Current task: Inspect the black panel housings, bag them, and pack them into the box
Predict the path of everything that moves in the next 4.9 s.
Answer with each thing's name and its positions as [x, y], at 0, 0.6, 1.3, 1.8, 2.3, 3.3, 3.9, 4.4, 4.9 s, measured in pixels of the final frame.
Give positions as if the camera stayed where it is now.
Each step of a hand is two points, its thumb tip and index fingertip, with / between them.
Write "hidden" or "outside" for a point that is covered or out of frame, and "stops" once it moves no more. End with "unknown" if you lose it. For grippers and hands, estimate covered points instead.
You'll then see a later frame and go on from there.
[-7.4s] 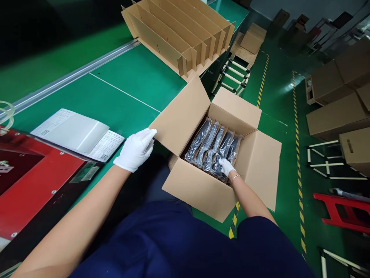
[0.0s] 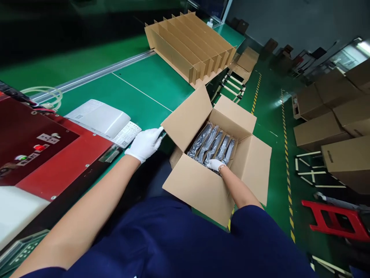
left hand: [161, 137]/[164, 127] [162, 137]/[163, 128] [162, 137]/[163, 128] [163, 136]/[164, 128] [162, 137]/[165, 129] [169, 127]/[164, 116] [168, 127]/[165, 120] stops
right hand: [209, 165]/[212, 163] [218, 169]/[220, 165] [201, 160]/[202, 155] [192, 159]/[192, 154] unknown

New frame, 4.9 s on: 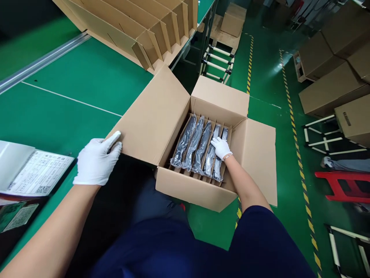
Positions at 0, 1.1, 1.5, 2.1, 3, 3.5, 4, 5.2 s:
left hand: [121, 143]/[117, 135] [120, 142]/[119, 134] [121, 143]/[121, 135] [122, 143]/[125, 135] [120, 143]/[129, 136] stops
right hand: [214, 148]/[214, 142] [204, 148]/[203, 143] [210, 148]/[206, 143] [212, 146]/[206, 141] [207, 145]/[200, 141] [205, 136]/[204, 129] [208, 134]/[203, 128] [201, 131]/[194, 127]

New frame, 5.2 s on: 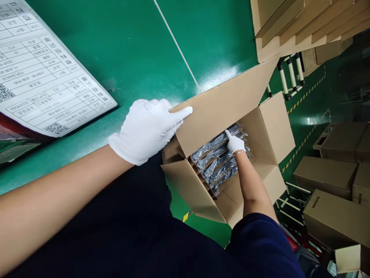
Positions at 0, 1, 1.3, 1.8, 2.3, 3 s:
left hand: [177, 120]/[189, 113] [178, 118]/[183, 109] [180, 120]/[183, 109] [178, 120]/[178, 104] [177, 120]/[175, 103] [176, 120]/[174, 101]
right hand: [230, 141]/[226, 130] [234, 151]/[234, 139] [232, 153]/[235, 144] [230, 156]/[235, 152] [232, 164]/[237, 162] [230, 168]/[234, 169]

